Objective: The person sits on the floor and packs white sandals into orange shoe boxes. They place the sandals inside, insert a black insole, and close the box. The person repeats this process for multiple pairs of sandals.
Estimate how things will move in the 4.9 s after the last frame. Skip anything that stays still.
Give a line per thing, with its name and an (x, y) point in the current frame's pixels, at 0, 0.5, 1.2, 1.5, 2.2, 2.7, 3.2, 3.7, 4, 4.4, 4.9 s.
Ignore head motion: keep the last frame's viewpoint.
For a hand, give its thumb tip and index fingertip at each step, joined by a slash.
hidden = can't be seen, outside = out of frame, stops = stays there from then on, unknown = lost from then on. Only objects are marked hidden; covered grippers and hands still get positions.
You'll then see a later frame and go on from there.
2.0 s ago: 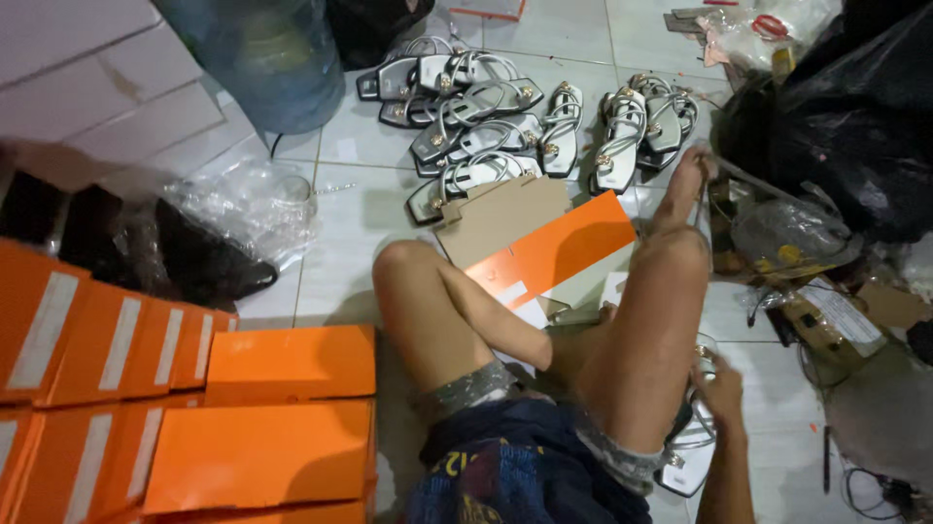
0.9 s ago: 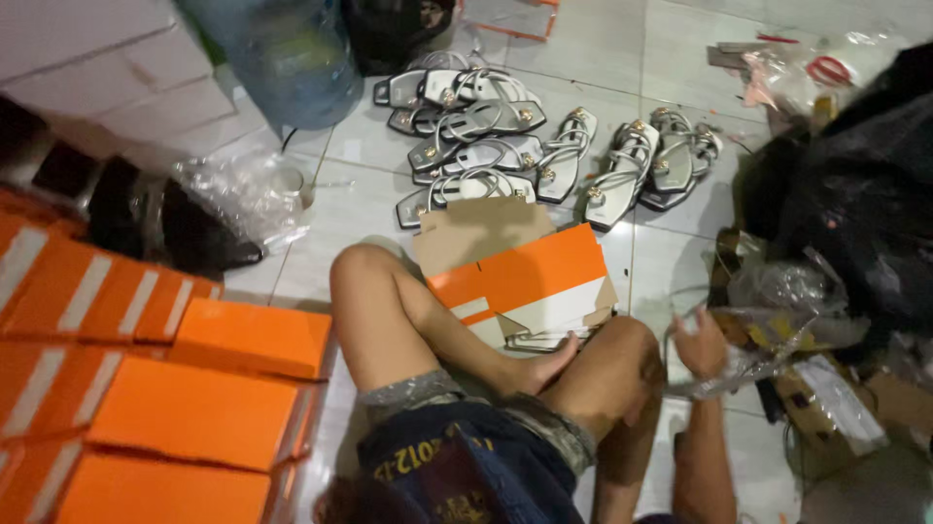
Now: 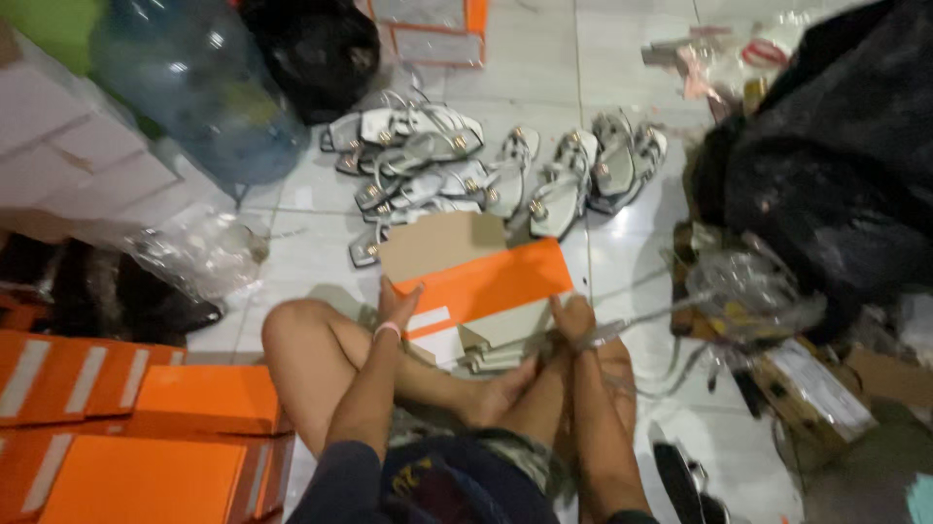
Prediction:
orange cardboard shoe box: (478, 285) (477, 274) (504, 264) (510, 302) (462, 299) (470, 305) (468, 298) (473, 297) (465, 302) (467, 287) (459, 291)
left hand: (436, 264)/(395, 241) (436, 290)/(405, 240) (469, 327)/(484, 320) (490, 413)/(494, 360) (417, 292)/(403, 255) (462, 330)/(462, 291) (463, 294)/(441, 254) (472, 301)/(451, 269) (456, 286)/(439, 269) (432, 233)/(434, 252) (365, 320)/(350, 306)
right hand: (535, 268)/(564, 287) (533, 278)/(565, 257) (574, 328)/(611, 308) (521, 374)/(526, 361) (489, 299)/(501, 297) (494, 297)/(514, 291) (507, 315)/(505, 296) (506, 292)/(527, 253) (508, 297)/(531, 260) (523, 347)/(523, 326) (553, 188)/(561, 179)

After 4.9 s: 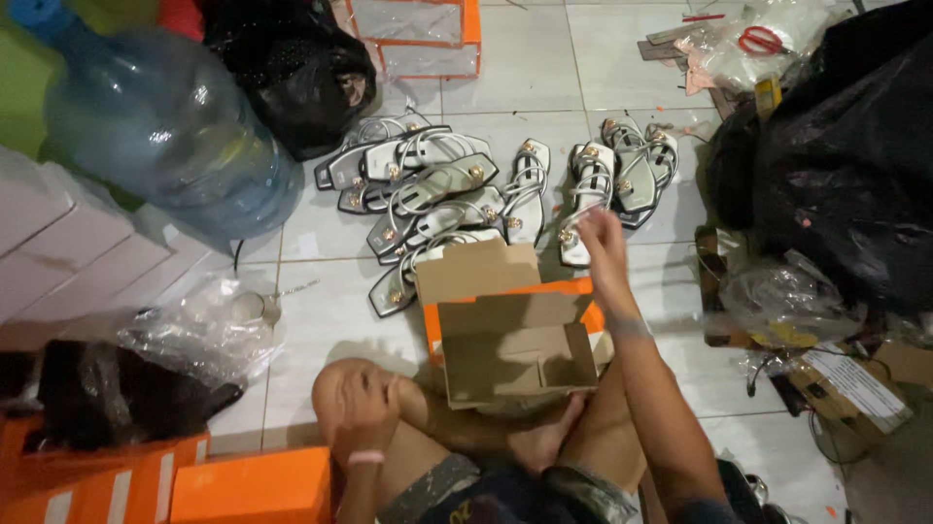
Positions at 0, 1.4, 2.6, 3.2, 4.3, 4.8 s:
white strappy sandal with gold buckle: (525, 192) (542, 232) (404, 377) (420, 375) (429, 378) (460, 373)
white strappy sandal with black sole: hidden (509, 217) (500, 467) stops
left hand: (396, 373)/(377, 360) (399, 337)/(397, 320) (376, 360)/(422, 351) (435, 389)/(451, 384) (455, 392)/(463, 379) (454, 415)/(441, 408)
right hand: (580, 216)/(584, 202) (608, 275)/(586, 252) (481, 385)/(468, 352) (491, 391)/(489, 379) (507, 385)/(505, 379) (522, 386)/(524, 379)

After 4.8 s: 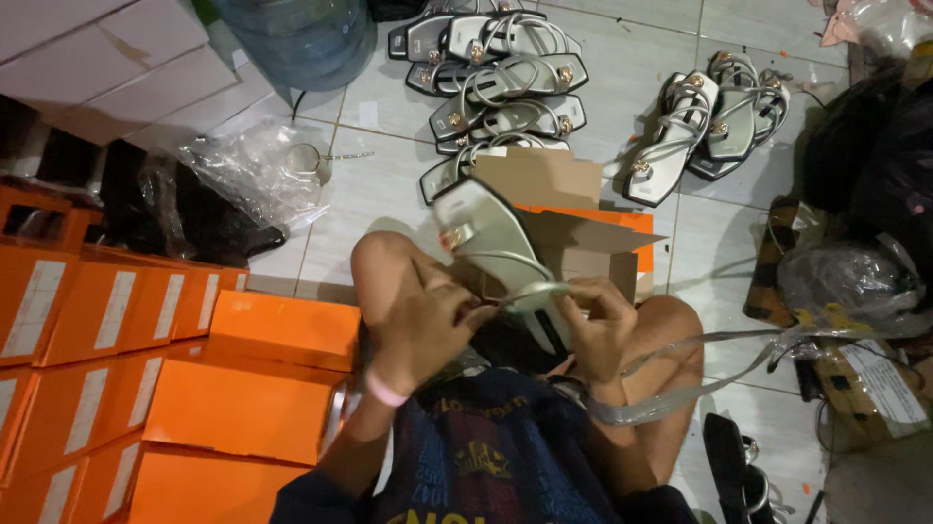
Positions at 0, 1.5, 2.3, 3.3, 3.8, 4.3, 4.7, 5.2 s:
white strappy sandal with gold buckle: (503, 265) (498, 258) (511, 286) (526, 303) (557, 344) (535, 356) (529, 365) (519, 355)
left hand: (490, 299)/(478, 292) (518, 303)/(525, 287) (515, 319)/(499, 315) (549, 329)/(541, 302) (536, 335)/(524, 320) (544, 357)/(540, 343) (528, 374)/(528, 368) (528, 389)/(525, 377)
right hand: (558, 294)/(562, 288) (540, 302)/(545, 292) (548, 328)/(559, 322) (571, 329)/(568, 311) (591, 347)/(581, 336) (565, 370)/(560, 346) (581, 389)/(571, 375) (578, 388)/(575, 380)

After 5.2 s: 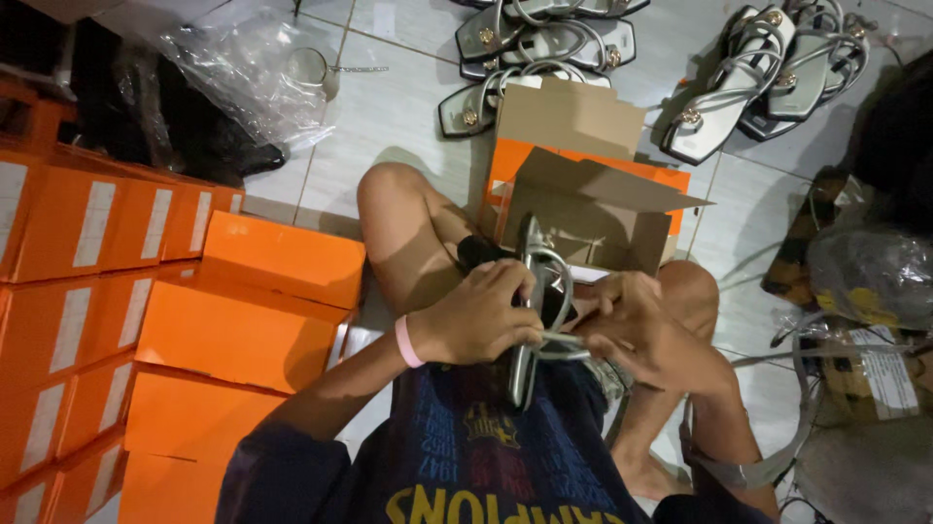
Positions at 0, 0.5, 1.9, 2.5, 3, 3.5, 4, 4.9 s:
white strappy sandal with gold buckle: (531, 309) (541, 280) (528, 314) (533, 293) (562, 330) (565, 336) (560, 322) (550, 335)
left hand: (537, 345)/(534, 332) (545, 324)/(543, 306) (541, 347)/(536, 321) (538, 338)/(528, 321) (554, 350)/(546, 330) (538, 342)/(533, 326) (571, 328)/(572, 314) (552, 348)/(543, 317)
right hand: (588, 348)/(585, 340) (555, 329)/(558, 316) (562, 348)/(568, 357) (558, 348)/(560, 353) (558, 355)/(552, 348) (562, 359)/(564, 356) (565, 328)/(559, 321) (552, 340)/(550, 330)

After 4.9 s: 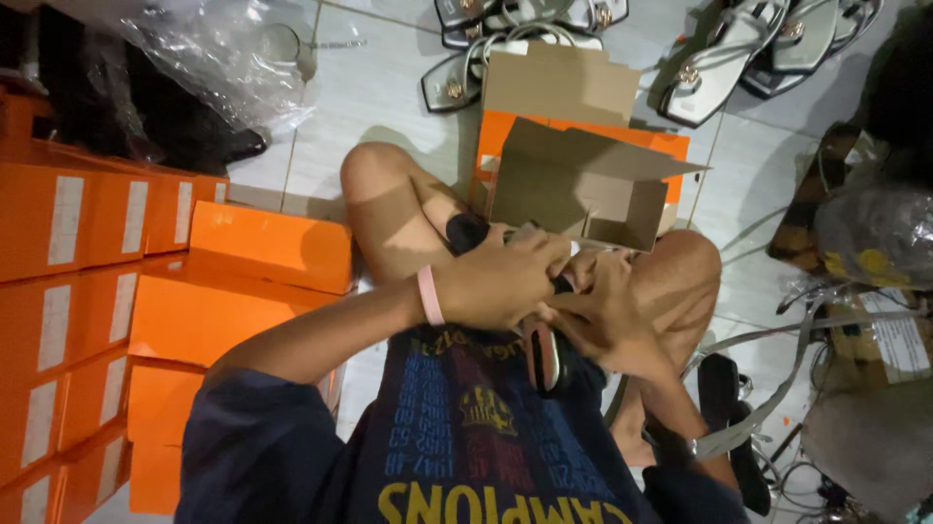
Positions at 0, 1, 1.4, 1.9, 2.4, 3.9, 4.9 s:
white strappy sandal with gold buckle: (544, 313) (560, 303) (534, 318) (540, 307) (524, 277) (523, 289) (524, 292)
left hand: (545, 326)/(535, 296) (526, 326)/(522, 313) (551, 328)/(553, 311) (535, 315)/(528, 316) (525, 319)/(523, 309) (544, 323)/(537, 299) (546, 332)/(546, 312)
right hand: (546, 319)/(543, 308) (595, 349)/(586, 336) (574, 325)/(572, 327) (613, 327)/(600, 326) (558, 321)/(564, 305) (557, 317)/(551, 314) (563, 336)/(562, 329)

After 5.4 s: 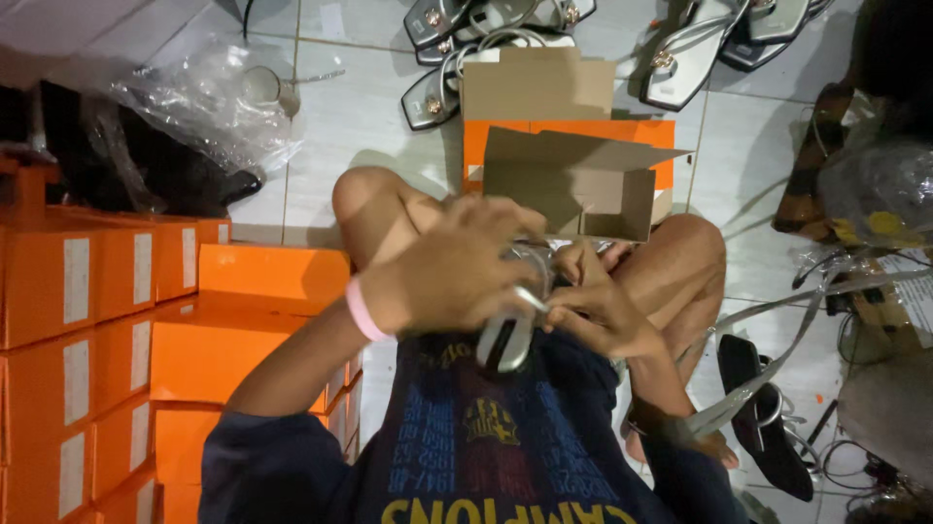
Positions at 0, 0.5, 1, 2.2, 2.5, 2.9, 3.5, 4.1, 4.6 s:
white strappy sandal with gold buckle: (520, 294) (539, 303) (530, 293) (542, 284) (539, 287) (543, 275) (529, 222) (540, 216) (537, 211)
left hand: (533, 320)/(521, 291) (515, 311)/(500, 295) (534, 307)/(544, 294) (530, 286)/(541, 275) (544, 275)/(552, 260) (529, 275)/(519, 262) (544, 284)/(527, 229) (555, 306)/(518, 232) (555, 301)/(517, 226)
right hand: (547, 325)/(550, 325) (549, 323)/(549, 326) (542, 313)/(539, 308) (566, 304)/(554, 299) (567, 297)/(557, 291) (578, 294)/(575, 306) (642, 242)/(624, 205) (574, 271)/(571, 272) (572, 267)/(572, 263)

